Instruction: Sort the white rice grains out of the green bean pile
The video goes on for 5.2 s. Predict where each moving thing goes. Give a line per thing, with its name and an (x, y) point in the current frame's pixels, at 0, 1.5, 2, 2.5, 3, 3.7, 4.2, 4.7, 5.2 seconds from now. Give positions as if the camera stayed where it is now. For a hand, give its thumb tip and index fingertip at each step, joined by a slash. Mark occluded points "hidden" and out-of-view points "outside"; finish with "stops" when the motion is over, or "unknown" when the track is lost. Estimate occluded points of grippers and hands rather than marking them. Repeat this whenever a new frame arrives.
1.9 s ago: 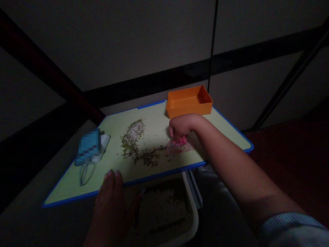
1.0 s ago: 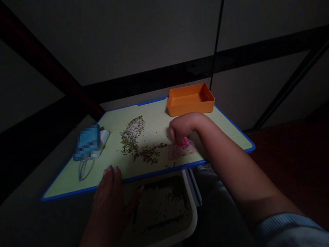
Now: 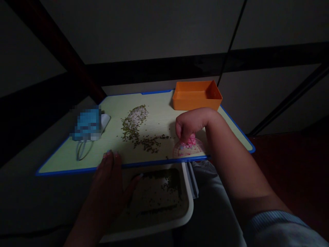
pink transparent protractor: (188, 148) (182, 148) (184, 148) (178, 142) (178, 128) (174, 148) (176, 147) (185, 142) (190, 139)
right hand: (181, 149)/(184, 148) (177, 145)/(177, 145) (178, 145)/(179, 145) (177, 136)/(177, 140) (179, 122)/(180, 124) (169, 144)/(173, 145) (174, 142)/(179, 146) (183, 136)/(187, 142) (187, 136)/(190, 139)

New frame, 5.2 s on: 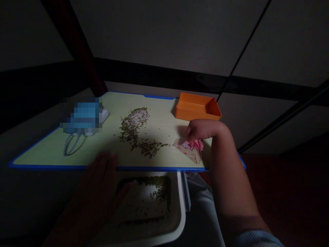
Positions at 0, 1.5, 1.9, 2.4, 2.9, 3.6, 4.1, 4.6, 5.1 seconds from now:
pink transparent protractor: (189, 150) (175, 141) (174, 139) (177, 150) (183, 147) (190, 138) (186, 141) (180, 144) (188, 136)
right hand: (187, 146)/(189, 150) (175, 133)/(175, 138) (175, 132)/(174, 137) (175, 143)/(178, 147) (185, 140)/(185, 146) (194, 135)/(196, 137) (185, 135)/(187, 137) (180, 138)/(182, 142) (189, 130)/(191, 131)

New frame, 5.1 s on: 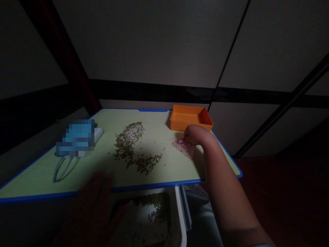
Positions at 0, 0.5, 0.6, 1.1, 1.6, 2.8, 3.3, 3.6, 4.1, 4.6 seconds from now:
pink transparent protractor: (184, 147) (181, 150) (179, 148) (177, 148) (177, 148) (169, 146) (169, 157) (170, 158) (177, 159) (177, 164)
left hand: (124, 206)/(109, 177) (122, 207)/(109, 180) (121, 209)/(109, 180) (120, 208)/(110, 180) (122, 209)/(110, 179) (122, 211)/(111, 179) (124, 214)/(111, 179) (124, 212)/(111, 178) stops
right hand: (185, 141)/(186, 142) (183, 145)/(183, 147) (182, 143)/(181, 144) (180, 141)/(180, 143) (177, 141)/(180, 144) (168, 140)/(173, 141) (167, 150)/(170, 152) (172, 151)/(170, 155) (178, 152)/(178, 155) (173, 159)/(176, 160)

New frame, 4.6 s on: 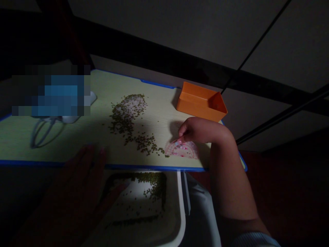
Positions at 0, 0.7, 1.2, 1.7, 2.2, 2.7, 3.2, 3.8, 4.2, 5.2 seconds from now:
pink transparent protractor: (181, 149) (181, 159) (182, 150) (179, 148) (180, 148) (179, 152) (177, 152) (175, 155) (176, 150) (176, 151)
right hand: (179, 143)/(180, 144) (177, 153)/(181, 156) (181, 144)/(184, 147) (182, 139)/(181, 144) (180, 141)/(182, 145) (176, 146)/(181, 149) (176, 144)/(179, 150) (172, 147)/(178, 151) (178, 143)/(181, 148) (178, 144)/(180, 149)

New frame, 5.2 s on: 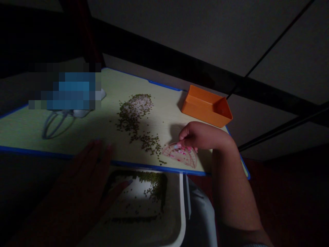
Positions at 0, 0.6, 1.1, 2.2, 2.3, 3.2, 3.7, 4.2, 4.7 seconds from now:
pink transparent protractor: (180, 153) (178, 153) (177, 153) (176, 151) (175, 150) (170, 156) (168, 158) (173, 160) (164, 160)
right hand: (182, 146)/(184, 151) (177, 145)/(182, 150) (179, 145)/(181, 150) (177, 144)/(179, 149) (177, 143)/(178, 148) (169, 148)/(173, 151) (167, 150)/(173, 154) (168, 153)/(176, 156) (157, 153)/(169, 155)

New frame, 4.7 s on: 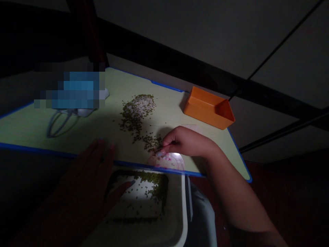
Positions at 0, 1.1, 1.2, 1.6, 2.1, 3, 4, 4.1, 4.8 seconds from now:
pink transparent protractor: (167, 161) (189, 151) (189, 153) (181, 155) (184, 150) (194, 131) (181, 147) (182, 149) (180, 154)
right hand: (160, 154)/(172, 156) (186, 144)/(190, 147) (187, 146)/(190, 149) (182, 146)/(185, 153) (187, 142)/(189, 149) (196, 125)/(198, 126) (181, 139)/(181, 143) (179, 143)/(182, 146) (178, 147)/(181, 151)

